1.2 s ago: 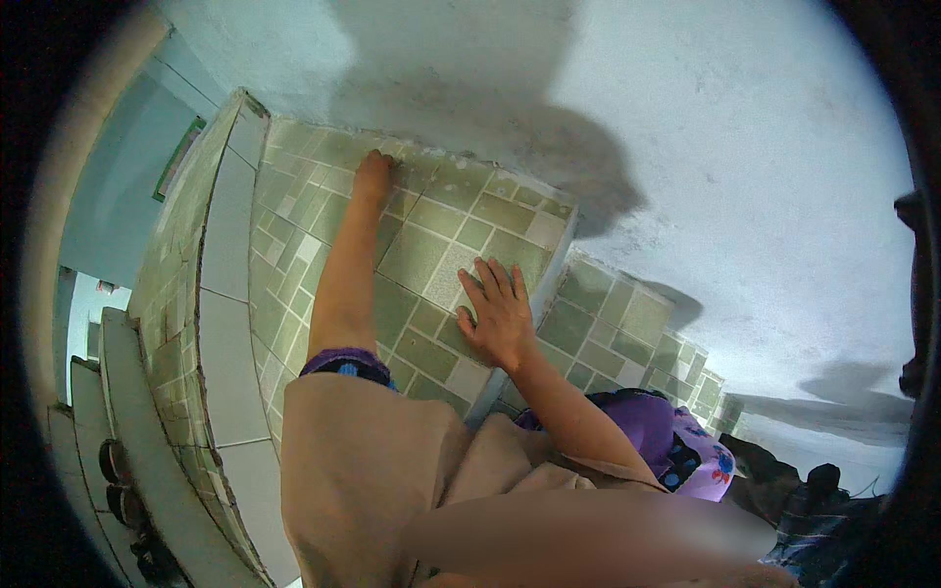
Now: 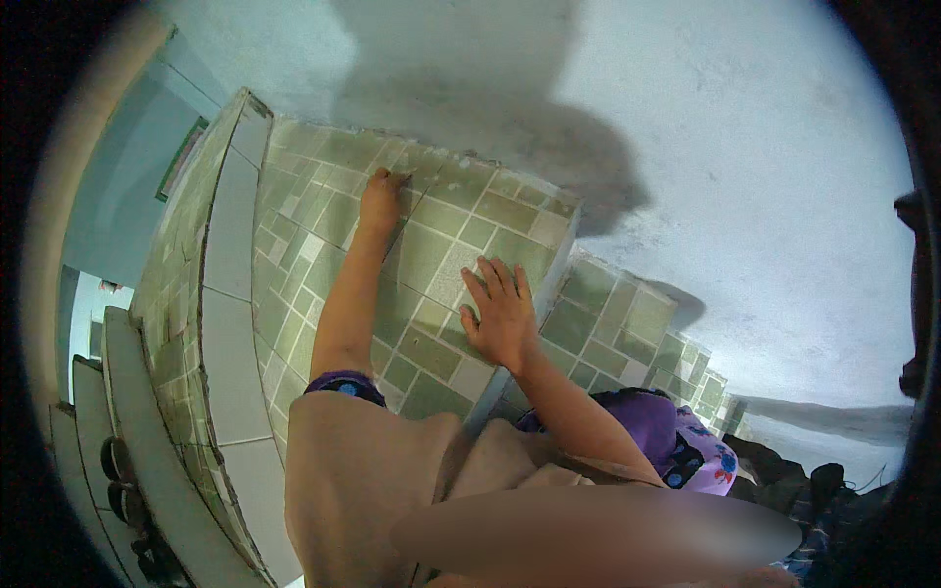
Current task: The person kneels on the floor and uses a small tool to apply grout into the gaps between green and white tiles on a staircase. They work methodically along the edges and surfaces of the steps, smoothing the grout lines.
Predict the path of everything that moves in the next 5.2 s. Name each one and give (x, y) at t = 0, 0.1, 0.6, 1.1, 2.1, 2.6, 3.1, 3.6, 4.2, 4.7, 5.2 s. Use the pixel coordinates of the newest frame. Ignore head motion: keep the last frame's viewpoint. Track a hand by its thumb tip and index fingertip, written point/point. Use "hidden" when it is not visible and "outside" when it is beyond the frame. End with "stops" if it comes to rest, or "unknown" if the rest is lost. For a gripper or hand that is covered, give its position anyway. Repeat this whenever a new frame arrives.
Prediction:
small gray hand tool: (403, 178) (402, 170) (401, 177) (404, 184) (416, 163) (424, 149) (437, 154) (459, 213) (537, 230) (564, 223) (570, 212)
left hand: (397, 187)/(405, 178) (399, 179)/(405, 171) (397, 188)/(405, 180) (399, 196)/(406, 183) (413, 172)/(418, 167) (420, 160)/(424, 154) (436, 167)/(438, 160) (462, 220)/(455, 204) (529, 251)/(527, 234) (552, 270)/(546, 230) (552, 274)/(546, 233)
right hand: (466, 307)/(468, 272) (467, 307)/(468, 272) (468, 307)/(469, 271) (467, 306)/(469, 270) (467, 306)/(469, 269) (466, 305)/(467, 270) (467, 305)/(469, 269) (488, 294)/(488, 261) (542, 254)/(541, 222) (571, 248)/(565, 222) (581, 235)/(572, 212)

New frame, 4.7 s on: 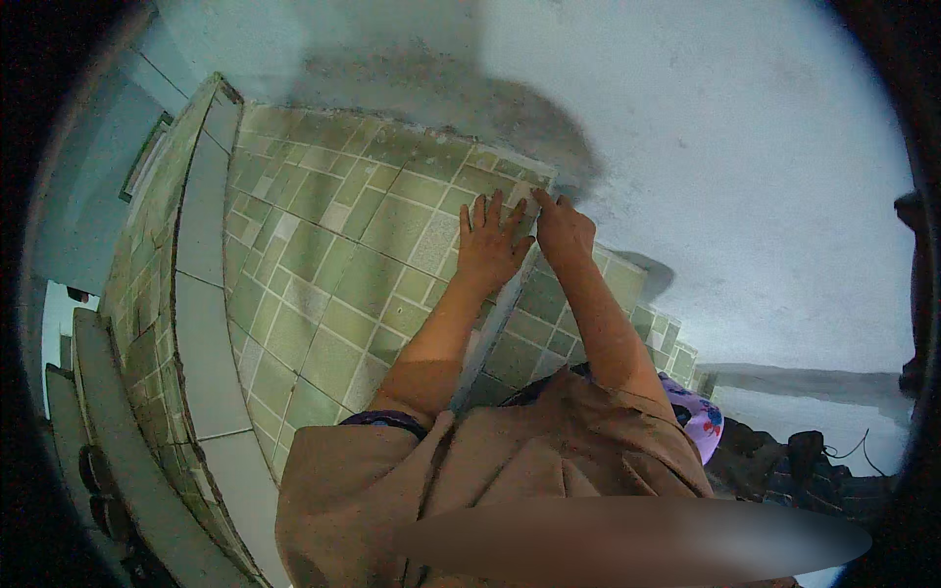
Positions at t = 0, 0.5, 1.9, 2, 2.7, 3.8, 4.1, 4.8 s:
small gray hand tool: (538, 194) (544, 184) (532, 180) (531, 179) (529, 174) (525, 180) (520, 174) (511, 170)
right hand: (545, 217)/(539, 194) (555, 205)/(545, 184) (545, 203)/(534, 183) (543, 201)/(533, 181) (534, 199)/(530, 176) (534, 204)/(523, 179) (532, 201)/(520, 175) (520, 191)/(516, 174)

